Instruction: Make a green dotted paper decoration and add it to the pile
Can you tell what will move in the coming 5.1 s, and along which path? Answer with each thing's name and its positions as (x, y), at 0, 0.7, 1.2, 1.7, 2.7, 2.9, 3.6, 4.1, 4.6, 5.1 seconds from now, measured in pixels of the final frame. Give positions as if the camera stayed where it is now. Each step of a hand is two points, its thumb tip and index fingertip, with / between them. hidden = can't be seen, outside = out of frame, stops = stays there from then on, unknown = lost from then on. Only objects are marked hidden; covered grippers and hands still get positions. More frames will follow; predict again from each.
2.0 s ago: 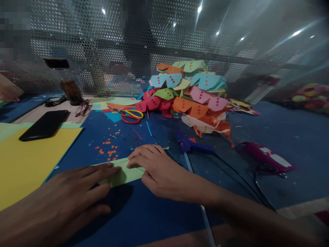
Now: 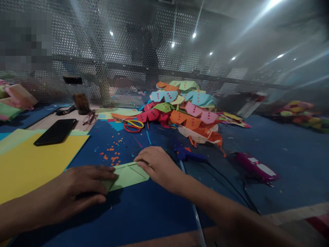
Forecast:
folded light green paper: (122, 176) (122, 177) (110, 175) (92, 162) (96, 148) (96, 149) (95, 143) (93, 142) (96, 145) (98, 147)
red and yellow handled scissors: (130, 123) (130, 123) (130, 123) (130, 123) (130, 124) (130, 124) (146, 136) (141, 154) (134, 159) (132, 161)
left hand: (103, 195)/(110, 197) (110, 179)/(118, 170) (108, 172)/(112, 163) unknown
right hand: (137, 163)/(134, 164) (138, 164)/(137, 165) (123, 155)/(121, 158) (110, 129)/(114, 116) (130, 126)/(131, 121) (129, 127)/(131, 123) (141, 143)/(145, 144) (136, 163)/(149, 162) (128, 172)/(145, 168) (124, 175)/(143, 170)

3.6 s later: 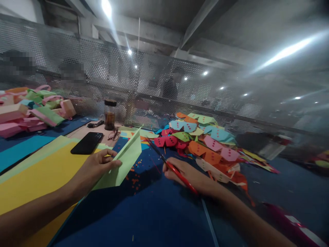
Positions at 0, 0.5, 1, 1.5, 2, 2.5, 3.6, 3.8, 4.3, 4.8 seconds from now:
folded light green paper: (123, 163) (123, 162) (125, 165) (126, 168) (126, 169) (126, 169) (125, 170) (125, 169) (121, 161) (123, 165)
red and yellow handled scissors: (170, 165) (164, 183) (158, 188) (157, 190) (156, 190) (156, 190) (155, 189) (155, 189) (173, 173) (150, 147)
right hand: (164, 172)/(166, 172) (159, 193)/(171, 194) (152, 201)/(167, 201) (149, 205)/(166, 203) (152, 206)/(165, 205) (153, 204)/(165, 204) (159, 199)/(168, 201) (157, 200)/(167, 201) (167, 182)/(176, 182) (151, 148)/(152, 145)

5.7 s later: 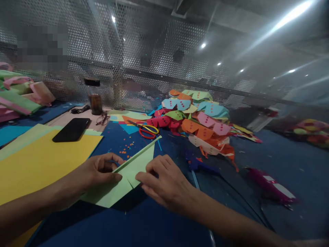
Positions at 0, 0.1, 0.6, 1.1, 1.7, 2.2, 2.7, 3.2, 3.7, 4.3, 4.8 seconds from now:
folded light green paper: (124, 180) (127, 182) (132, 184) (131, 187) (132, 191) stops
left hand: (125, 176)/(121, 167) (127, 178)/(123, 169) (131, 173)/(129, 174) (131, 181)/(131, 181) (130, 181)/(131, 182) (124, 179)/(131, 179) (123, 178)/(130, 185) (122, 182)/(131, 191) (125, 183)/(131, 188) (130, 178)/(130, 184) (129, 183)/(131, 188)
right hand: (144, 180)/(140, 178) (144, 179)/(142, 181) (145, 185)/(147, 185) (142, 193)/(145, 188) (140, 195)/(144, 191) (141, 194)/(142, 192) (140, 191)/(142, 192) (142, 188)/(142, 190) stops

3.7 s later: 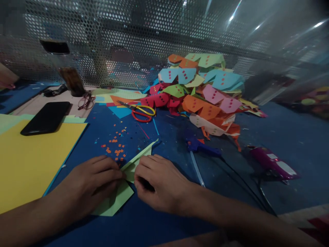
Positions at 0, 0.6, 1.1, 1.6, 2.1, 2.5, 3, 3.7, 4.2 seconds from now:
left hand: (116, 177)/(125, 181) (123, 171)/(123, 177) (120, 178)/(124, 182) (114, 184)/(124, 186) (113, 185)/(124, 187) (114, 185)/(124, 189) (116, 185)/(124, 189) (115, 183)/(122, 190) (114, 182)/(124, 188)
right hand: (138, 180)/(139, 184) (135, 181)/(137, 183) (138, 179)/(138, 181) (138, 178)/(138, 181) (138, 179)/(138, 181) (137, 179)/(139, 181) (137, 179)/(138, 180) (134, 187)/(131, 185) (139, 196)/(138, 192)

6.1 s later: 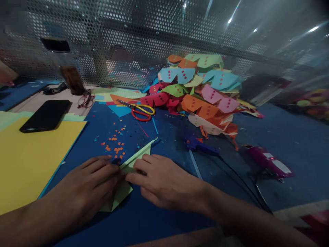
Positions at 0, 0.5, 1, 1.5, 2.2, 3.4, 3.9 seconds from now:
folded light green paper: (125, 180) (126, 178) (125, 178) (126, 178) (127, 177) (130, 174) (131, 176)
left hand: (111, 180)/(119, 185) (113, 180)/(123, 184) (111, 180)/(120, 185) (112, 181)/(123, 185) (113, 182)/(124, 184) (123, 188)/(131, 177) (122, 186)/(132, 179)
right hand: (139, 186)/(130, 179) (143, 184)/(144, 185) (141, 184)/(130, 180) (143, 187)/(145, 190) (143, 157)/(134, 152) (150, 155)/(149, 162) (141, 162)/(144, 164)

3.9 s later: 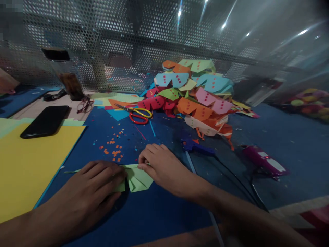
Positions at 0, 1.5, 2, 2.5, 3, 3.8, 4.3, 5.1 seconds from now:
folded light green paper: (129, 178) (125, 172) stops
left hand: (120, 187)/(129, 181) (116, 180)/(121, 185) (113, 181)/(123, 180) (112, 184)/(119, 184) (114, 184)/(124, 179) (118, 180)/(119, 186) (112, 178)/(117, 185) (112, 178)/(115, 186)
right hand: (139, 164)/(142, 166) (139, 177)/(132, 179) (139, 176)/(131, 177) (139, 175)/(129, 176) (138, 176)/(128, 175) (138, 176)/(129, 176) (138, 175)/(130, 175) (138, 175)/(128, 173)

